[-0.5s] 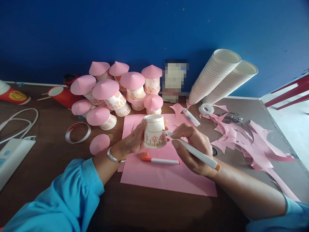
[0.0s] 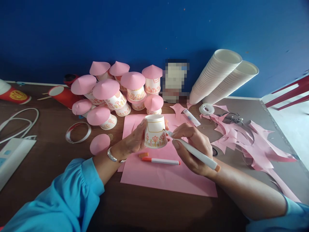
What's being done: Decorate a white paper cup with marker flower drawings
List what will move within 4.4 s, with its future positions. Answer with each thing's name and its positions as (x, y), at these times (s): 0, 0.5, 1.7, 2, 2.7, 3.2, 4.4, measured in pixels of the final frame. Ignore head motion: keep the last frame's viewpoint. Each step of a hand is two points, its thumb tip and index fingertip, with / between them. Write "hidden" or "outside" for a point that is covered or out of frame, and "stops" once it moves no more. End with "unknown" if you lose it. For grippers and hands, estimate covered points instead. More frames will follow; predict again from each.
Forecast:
white paper cup with flower drawings: (155, 131) hidden (159, 125) stops
white marker with orange end: (194, 151) (189, 146) (181, 155) (180, 152) (178, 151) (178, 154) (177, 157)
right hand: (175, 141)/(175, 142) (173, 142)/(171, 131) (170, 144)/(168, 141) (170, 142)/(168, 140) (170, 141)/(168, 140) (169, 143)/(167, 144) (168, 146)/(164, 147)

